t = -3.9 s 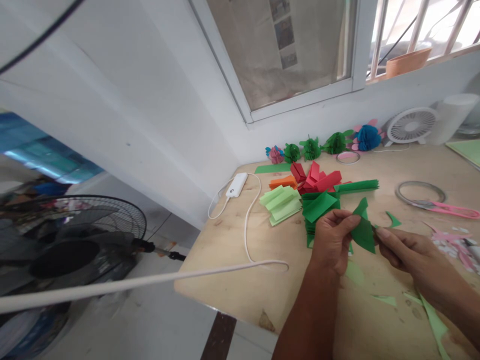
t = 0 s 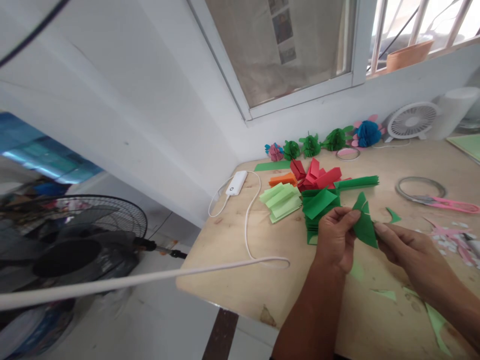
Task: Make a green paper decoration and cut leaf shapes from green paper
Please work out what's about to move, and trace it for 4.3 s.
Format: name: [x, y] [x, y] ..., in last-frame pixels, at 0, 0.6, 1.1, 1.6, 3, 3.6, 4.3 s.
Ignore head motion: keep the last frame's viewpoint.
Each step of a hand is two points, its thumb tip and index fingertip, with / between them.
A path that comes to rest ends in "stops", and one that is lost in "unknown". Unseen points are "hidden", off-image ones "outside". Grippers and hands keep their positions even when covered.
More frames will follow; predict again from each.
dark green paper cutout: [364, 223] [363, 224] [363, 224] [371, 229] [369, 229] [371, 226] [377, 221]
small thread snips: [385, 242] [385, 243] [385, 241] [396, 228] [412, 219] [403, 222] [411, 220]
left hand: [362, 211]/[352, 215] [361, 211]/[351, 215] [361, 211]/[351, 215] [373, 217]/[359, 219] [372, 217]/[360, 218] [374, 216]/[362, 217] [374, 219]/[367, 224]
right hand: [373, 225]/[386, 250] [373, 225]/[389, 252] [374, 226]/[388, 251] [389, 217]/[386, 236] [386, 217]/[401, 231] [379, 224]/[380, 231] [383, 221]/[398, 236]

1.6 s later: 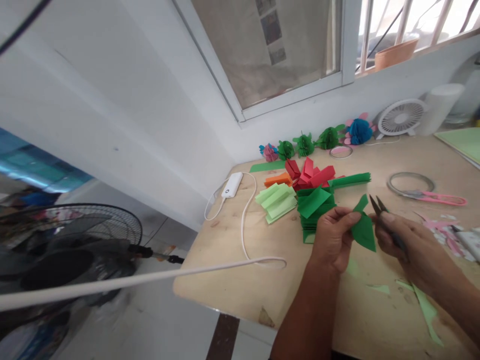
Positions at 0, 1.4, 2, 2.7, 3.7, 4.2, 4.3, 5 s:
dark green paper cutout: [363, 226] [361, 226] [364, 223] [369, 217] [361, 214] [349, 208] [348, 209] [347, 213]
small thread snips: [387, 224] [403, 214] [394, 218] [402, 215] [388, 221] [376, 235] [376, 236] [371, 237]
left hand: [364, 214]/[352, 216] [364, 214]/[353, 215] [365, 213]/[355, 214] [366, 216]/[360, 221] [359, 212]/[351, 218] [347, 207]/[340, 214] [347, 207]/[339, 213] [346, 213]/[338, 217]
right hand: [380, 214]/[378, 232] [377, 214]/[393, 226] [371, 220]/[373, 227] [375, 218]/[390, 231] [382, 214]/[384, 231] [368, 223]/[378, 246] [369, 224]/[378, 245] [361, 229]/[384, 254]

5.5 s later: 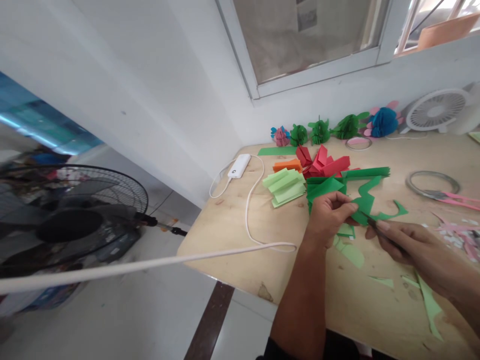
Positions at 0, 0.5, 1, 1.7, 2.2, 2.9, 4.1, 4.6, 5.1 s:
dark green paper cutout: [364, 205] [363, 205] [364, 205] [363, 205] [364, 204] [364, 204] [366, 194] [370, 195] [376, 196]
small thread snips: [384, 233] [384, 233] [382, 234] [382, 233] [381, 232] [382, 232] [387, 225] [390, 226] [394, 229]
left hand: [364, 204]/[352, 207] [364, 204]/[351, 208] [364, 204]/[352, 208] [364, 202]/[352, 208] [365, 202]/[353, 207] [365, 203]/[353, 208] [366, 197]/[351, 201] [372, 198]/[356, 202] [381, 200]/[364, 208]
right hand: [375, 223]/[382, 247] [374, 222]/[382, 248] [373, 222]/[388, 249] [374, 223]/[391, 250] [373, 222]/[376, 246] [373, 222]/[375, 243] [381, 216]/[392, 242] [382, 217]/[396, 242] [386, 217]/[391, 239]

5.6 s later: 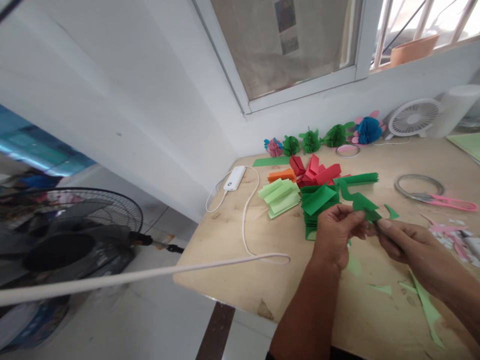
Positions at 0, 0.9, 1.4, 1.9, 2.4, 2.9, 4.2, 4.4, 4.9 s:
left hand: [369, 210]/[356, 216] [367, 209]/[355, 217] [366, 209]/[355, 217] [369, 209]/[355, 216] [367, 210]/[355, 214] [360, 209]/[350, 212] [366, 205]/[354, 214] [366, 206]/[354, 214] [370, 208]/[359, 216]

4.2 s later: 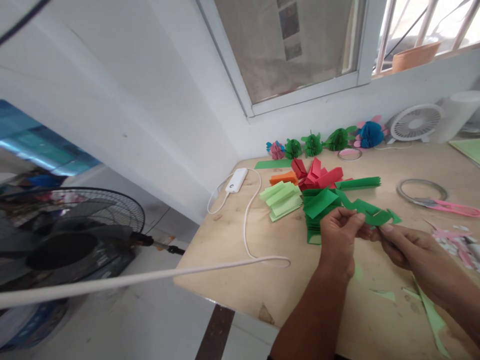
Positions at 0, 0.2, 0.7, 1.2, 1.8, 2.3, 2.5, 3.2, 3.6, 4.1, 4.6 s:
right hand: [379, 225]/[398, 253] [379, 225]/[399, 254] [381, 223]/[401, 254] [380, 224]/[401, 253] [381, 224]/[400, 253] [379, 227]/[374, 243] [379, 226]/[377, 245] [378, 225]/[385, 248] [380, 225]/[385, 247] [380, 225]/[386, 246] [378, 225]/[395, 251]

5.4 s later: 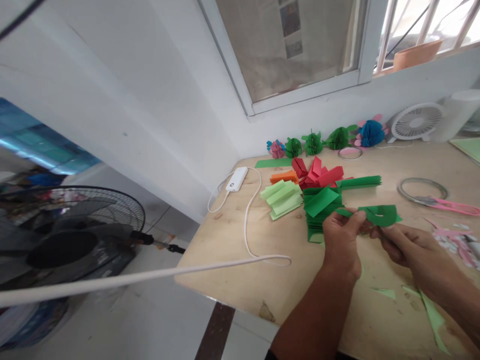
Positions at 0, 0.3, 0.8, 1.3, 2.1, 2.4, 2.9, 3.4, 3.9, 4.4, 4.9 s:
dark green paper cutout: [371, 214] [371, 214] [373, 213] [374, 213] [375, 213] [375, 214] [377, 216] [381, 225] [382, 223] [375, 222] [376, 222]
small thread snips: [389, 241] [388, 241] [388, 241] [388, 241] [387, 242] [388, 242] [389, 243] [411, 222] [416, 219] [414, 219] [411, 220]
left hand: [370, 206]/[359, 218] [369, 208]/[361, 219] [371, 212]/[363, 220] [373, 210]/[364, 221] [375, 209]/[364, 222] [375, 209]/[365, 222] [377, 209]/[365, 224] [378, 211]/[366, 219] [375, 210]/[370, 219] [365, 207]/[362, 217] [367, 210]/[357, 220]
right hand: [378, 226]/[393, 249] [378, 223]/[392, 249] [378, 225]/[394, 254] [377, 225]/[395, 254] [380, 222]/[394, 255] [380, 222]/[394, 255] [379, 222]/[395, 255] [400, 213]/[408, 239] [391, 218]/[404, 236] [393, 218]/[407, 239] [387, 220]/[397, 236]

